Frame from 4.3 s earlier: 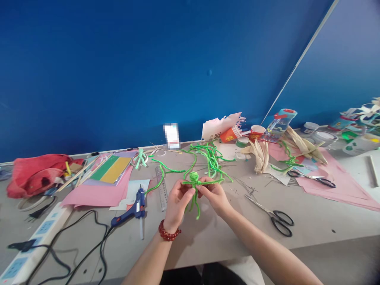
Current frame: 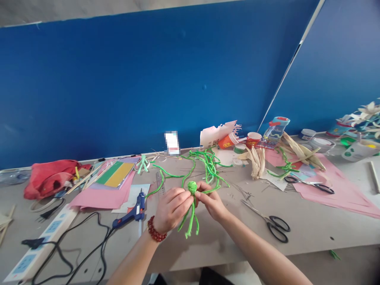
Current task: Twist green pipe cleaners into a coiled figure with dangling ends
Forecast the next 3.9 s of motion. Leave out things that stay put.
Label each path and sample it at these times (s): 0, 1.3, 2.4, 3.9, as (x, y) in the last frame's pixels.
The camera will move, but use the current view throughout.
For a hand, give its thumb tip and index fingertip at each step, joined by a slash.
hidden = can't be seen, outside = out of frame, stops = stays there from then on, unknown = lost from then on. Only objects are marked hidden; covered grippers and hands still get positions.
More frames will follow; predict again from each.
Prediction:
left hand: (189, 202)/(195, 199) (185, 189)/(184, 194) stops

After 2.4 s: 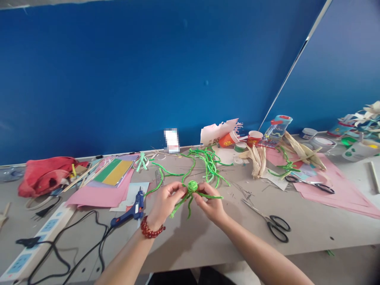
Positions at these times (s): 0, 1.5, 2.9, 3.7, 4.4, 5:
left hand: (187, 187)/(184, 197) (187, 187)/(186, 196) (189, 191)/(192, 191) (188, 190)/(189, 190) (184, 186)/(186, 182) (184, 190)/(191, 189)
right hand: (193, 193)/(196, 196) (193, 192)/(197, 195) (195, 190)/(198, 193) (192, 190)/(196, 192) (190, 186)/(197, 188) (191, 186)/(197, 188)

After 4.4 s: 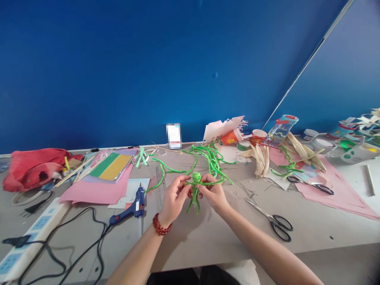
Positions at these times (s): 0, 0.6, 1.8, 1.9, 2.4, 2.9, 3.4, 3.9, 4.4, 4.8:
left hand: (189, 184)/(190, 179) (189, 189)/(197, 188) (191, 185)/(189, 184) (191, 185)/(189, 184) (189, 182)/(187, 186) (186, 185)/(187, 182) (190, 188)/(194, 178) (192, 188)/(196, 183) (191, 188)/(193, 186) (192, 186)/(190, 183)

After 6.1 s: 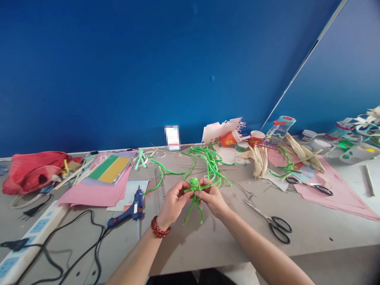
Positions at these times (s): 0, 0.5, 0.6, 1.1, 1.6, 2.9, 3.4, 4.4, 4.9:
left hand: (194, 191)/(191, 193) (192, 191)/(192, 191) (191, 191)/(191, 190) (191, 193)/(191, 191) (191, 191)/(191, 193) (190, 198)/(197, 197) (190, 198)/(197, 197) (189, 195)/(193, 194) (189, 190)/(188, 196)
right hand: (194, 193)/(200, 190) (193, 193)/(199, 189) (192, 193)/(199, 189) (195, 191)/(199, 189) (196, 188)/(199, 189) (197, 193)/(196, 191) (198, 199)/(196, 192) (195, 189)/(196, 195) (194, 192)/(194, 196)

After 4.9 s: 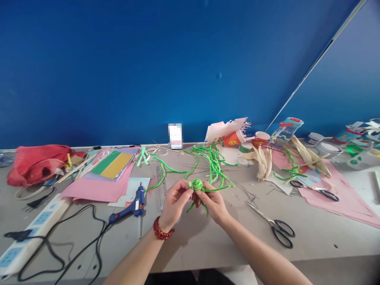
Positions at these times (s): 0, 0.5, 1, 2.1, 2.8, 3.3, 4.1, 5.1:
left hand: (192, 189)/(191, 195) (191, 187)/(189, 190) (191, 192)/(194, 184) (187, 190)/(194, 189) (193, 192)/(195, 190) (192, 188)/(193, 190) (191, 189)/(192, 187) (195, 194)/(197, 189)

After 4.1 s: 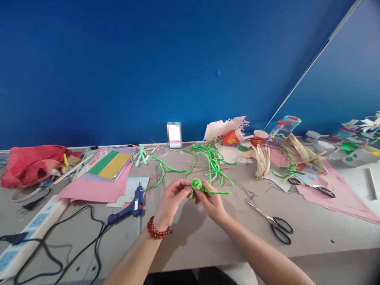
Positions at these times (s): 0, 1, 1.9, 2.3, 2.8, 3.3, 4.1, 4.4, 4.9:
left hand: (191, 188)/(191, 186) (194, 193)/(196, 188) (192, 188)/(192, 192) (190, 191)/(193, 188) (191, 189)/(197, 187) (192, 192)/(199, 188) stops

